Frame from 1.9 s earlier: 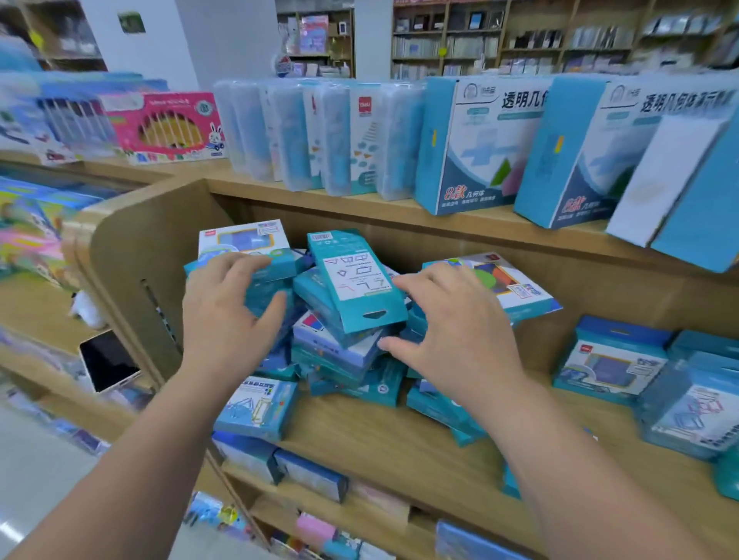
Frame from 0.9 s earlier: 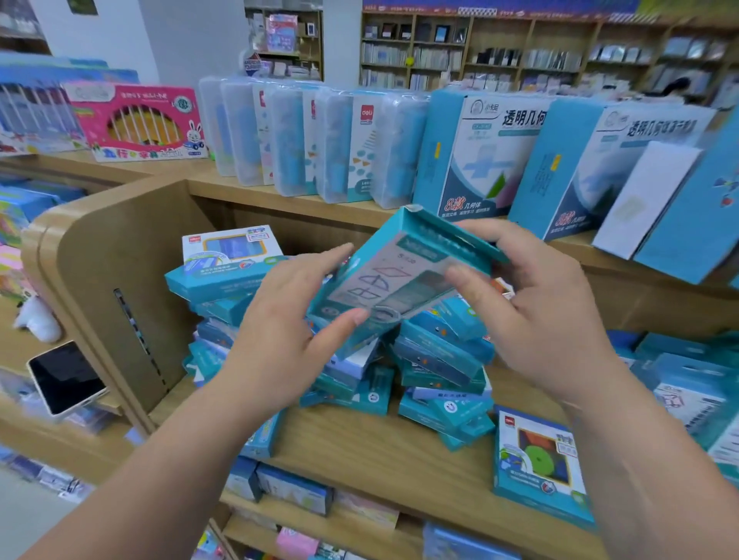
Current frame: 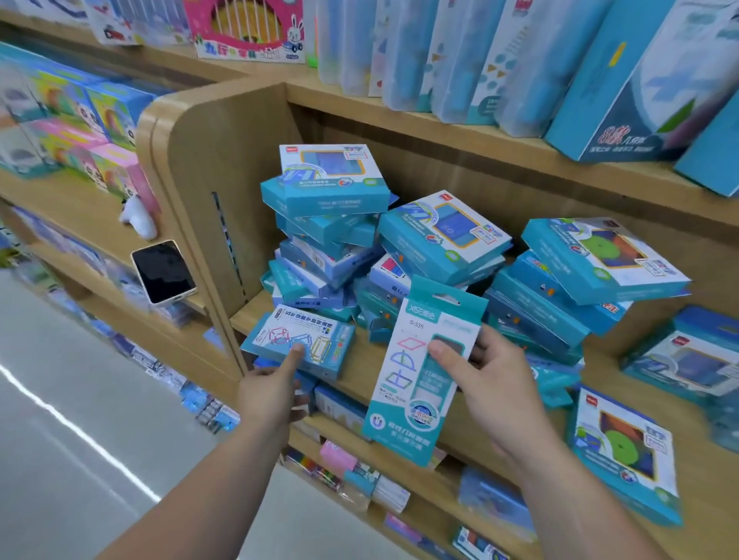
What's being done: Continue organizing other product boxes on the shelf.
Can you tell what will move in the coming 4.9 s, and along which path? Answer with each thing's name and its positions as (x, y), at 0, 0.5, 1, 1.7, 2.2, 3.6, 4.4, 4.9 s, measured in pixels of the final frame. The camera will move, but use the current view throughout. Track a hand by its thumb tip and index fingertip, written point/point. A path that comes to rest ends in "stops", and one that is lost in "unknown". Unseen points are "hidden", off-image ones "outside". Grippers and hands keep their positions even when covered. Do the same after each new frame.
tall teal geometry kit box: (424, 369) (456, 388) (647, 476) outside outside outside stops
light blue box with cube frame drawings: (300, 339) (304, 356) (629, 492) outside outside outside outside outside
math box with green circle: (626, 450) (626, 450) (626, 450) (626, 450) (626, 450) (626, 450) (626, 450) (669, 470)
left hand: (300, 340)/(291, 367) (298, 363)/(292, 377) (521, 472)/(499, 445) outside outside outside outside (676, 492)/(619, 449)
right hand: (432, 345)/(435, 329) (466, 361)/(466, 343) (652, 440)/(646, 418) outside outside outside outside outside

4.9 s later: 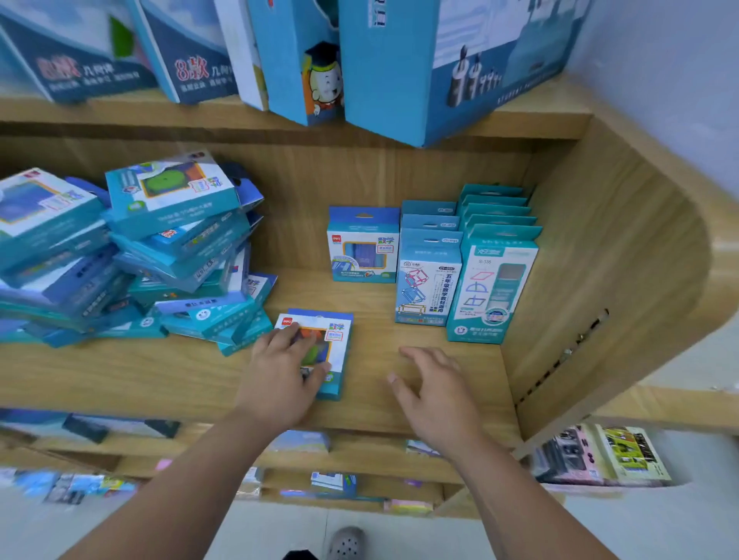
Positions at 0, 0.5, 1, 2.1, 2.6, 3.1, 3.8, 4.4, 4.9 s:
math box with green circle: (314, 349) (318, 379) (305, 309) (293, 247) (261, 214) stops
math box with green circle: (173, 191) (173, 191) (173, 191) (173, 191) (171, 182) (187, 181) (296, 271) (251, 246) (251, 246)
left hand: (324, 364)/(310, 347) (320, 396)/(307, 366) (301, 339)/(287, 286) (303, 286)/(308, 238) (163, 222)/(143, 192) (176, 231)/(150, 194) (198, 261)/(180, 221) (115, 245)/(91, 209) (16, 243)/outside
right hand: (391, 375)/(399, 352) (336, 386)/(340, 357) (341, 312)/(349, 280) (323, 248)/(327, 234) (235, 177)/(250, 207) (234, 172)/(243, 183) (317, 261)/(319, 243) (228, 213)/(238, 193) (117, 237)/(129, 197)

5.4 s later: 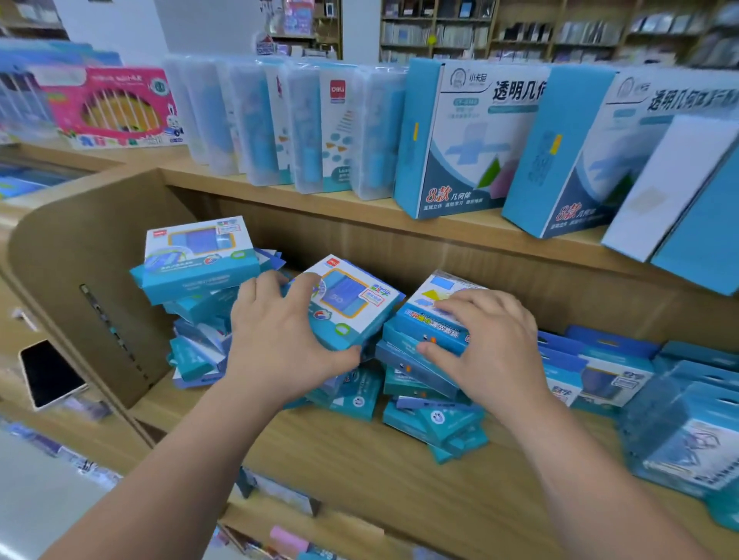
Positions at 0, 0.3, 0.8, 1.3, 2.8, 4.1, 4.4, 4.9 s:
math box with blue rods window: (346, 300) (335, 281) (525, 362) (597, 495) (557, 531) stops
math box with blue rods window: (199, 255) (199, 255) (199, 255) hidden (204, 255) (534, 391) (600, 477) (573, 488)
left hand: (357, 349)/(313, 283) (353, 339)/(304, 269) (538, 472)/(478, 347) (551, 464)/(511, 389) (174, 276)/(154, 254) (499, 455)/(481, 376) (492, 484)/(473, 439) (456, 477)/(483, 434)
right hand: (417, 344)/(434, 308) (421, 335)/(436, 308) (564, 345)/(581, 320) (630, 483)/(643, 470) (239, 252)/(256, 246) (572, 423)/(602, 362) (644, 505)/(667, 455) (597, 493)/(626, 467)

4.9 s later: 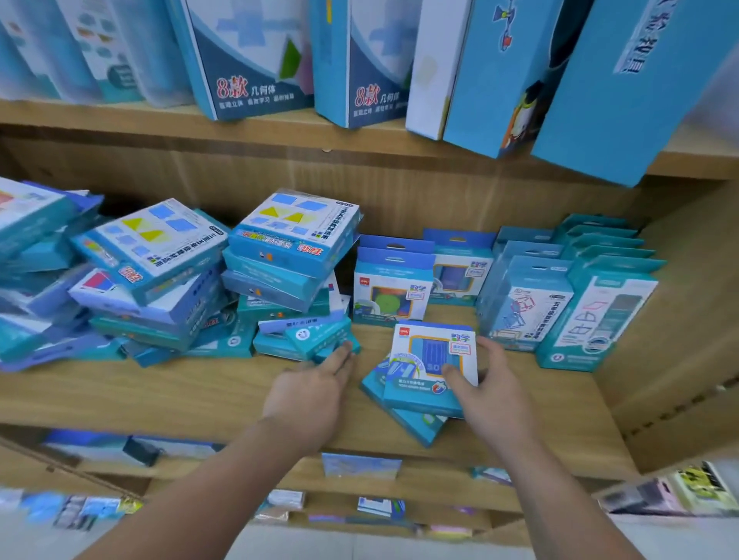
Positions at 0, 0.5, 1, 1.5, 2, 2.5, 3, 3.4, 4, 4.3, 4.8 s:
math box with green circle: (396, 246) (396, 246) (396, 246) (396, 246) (397, 244) (378, 240) (381, 238) (382, 238) (382, 238) (382, 237) (391, 232)
math box with green circle: (393, 290) (393, 290) (393, 290) (393, 290) (395, 288) (375, 281) (377, 282) (378, 281) (379, 280) (378, 279) (387, 275)
math box with blue rods window: (404, 416) (404, 416) (448, 426) (477, 303) (501, 295) (484, 288) (460, 261) (462, 248) stops
math box with blue rods window: (431, 367) (420, 372) (447, 376) (470, 363) (488, 344) (471, 333) (453, 306) (456, 298) (460, 290) stops
left hand: (334, 385)/(357, 342) (363, 373)/(363, 341) (430, 394)/(425, 376) (439, 377)/(444, 334) (416, 300)/(424, 239) (389, 289)/(400, 241) (388, 295)/(397, 254) (422, 322)/(414, 286) (389, 311)/(372, 268) (388, 302)/(368, 255) (396, 299)/(375, 245)
right hand: (443, 364)/(468, 339) (432, 377)/(462, 346) (455, 371)/(465, 368) (469, 362)/(508, 327) (480, 357)/(525, 309) (475, 345)/(509, 309) (476, 312)/(497, 264) (459, 344)/(470, 311) (443, 327)/(439, 283) (439, 327)/(440, 285) (445, 330)/(450, 291)

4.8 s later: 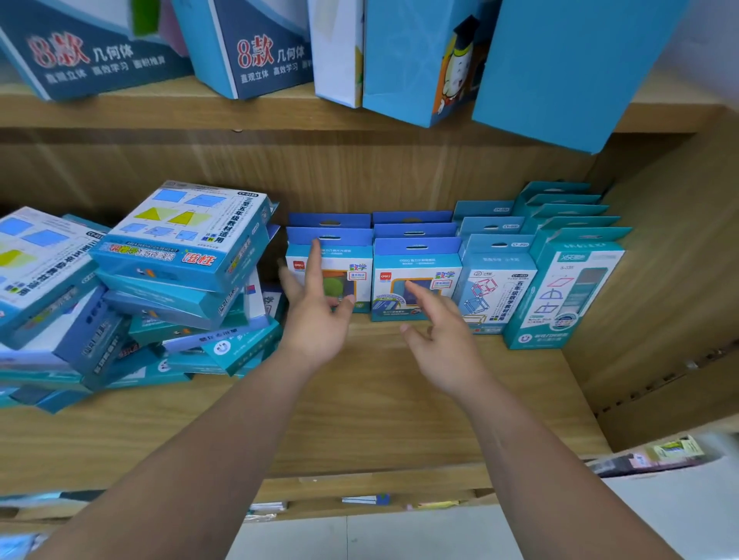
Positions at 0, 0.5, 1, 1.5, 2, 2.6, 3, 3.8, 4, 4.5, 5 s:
math box with green circle: (330, 272) (328, 254) stops
box with yellow triangles and blue shapes: (187, 227) (187, 227) (187, 227) (197, 233) (272, 269) (409, 390) (396, 400) (432, 451) (436, 452) (426, 459) (426, 459)
box with yellow triangles and blue shapes: (40, 263) (40, 263) (40, 263) (64, 253) (41, 245) (316, 353) (351, 387) (425, 407) (438, 411) (422, 413) (422, 413)
math box with green circle: hidden hidden (185, 267) (185, 267) (185, 267) (185, 267) (185, 267) (185, 267) (185, 267) (197, 249) (208, 248)
left hand: (348, 296)/(316, 237) (355, 353)/(350, 305) (95, 331)/(79, 303) (61, 296)/(10, 217) (24, 300)/(9, 206) (312, 447)/(319, 331) (374, 448)/(350, 372) (445, 450)/(427, 380) (434, 433)/(418, 361) (164, 258)/(128, 218) (175, 245)/(142, 235)
right hand: (404, 324)/(406, 280) (384, 336)/(383, 301) (234, 251)/(249, 238) (193, 225)/(251, 211) (284, 276)/(302, 241) (419, 391)/(427, 361) (412, 412)/(409, 381) (454, 413)/(456, 417) (468, 393)/(498, 359) (265, 260)/(286, 246) (230, 232)/(238, 252)

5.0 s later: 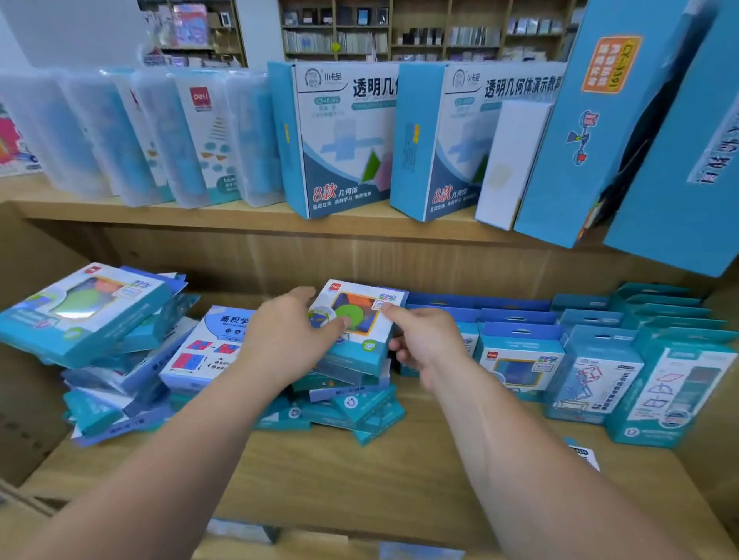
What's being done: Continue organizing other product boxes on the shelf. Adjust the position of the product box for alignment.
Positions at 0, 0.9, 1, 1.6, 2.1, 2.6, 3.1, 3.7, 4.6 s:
box with yellow triangles and blue shapes: (581, 457) (581, 457) (581, 457) (581, 457) (581, 457) (581, 457) (581, 457) (581, 457) (557, 495)
math box with green circle: (356, 318) (440, 376) (440, 371) (453, 360) (438, 351) stops
box with colorful shapes: hidden (344, 332) (344, 332) (344, 332) (344, 332) (322, 333) (369, 342) (393, 451) (459, 470)
left hand: (348, 315)/(318, 304) (429, 365)/(419, 302) (429, 361)/(423, 310) (440, 344)/(436, 309) (326, 350)/(288, 328) (260, 393)/(244, 348) (257, 386)/(240, 348) (404, 489)/(402, 387) (473, 528)/(447, 449)
right hand: (380, 307)/(386, 323) (463, 377)/(468, 363) (461, 374)/(462, 354) (487, 377)/(490, 351) (410, 355)/(409, 350) (344, 338)/(356, 347) (399, 372)/(418, 346) (420, 486)/(434, 431) (511, 457)/(526, 425)

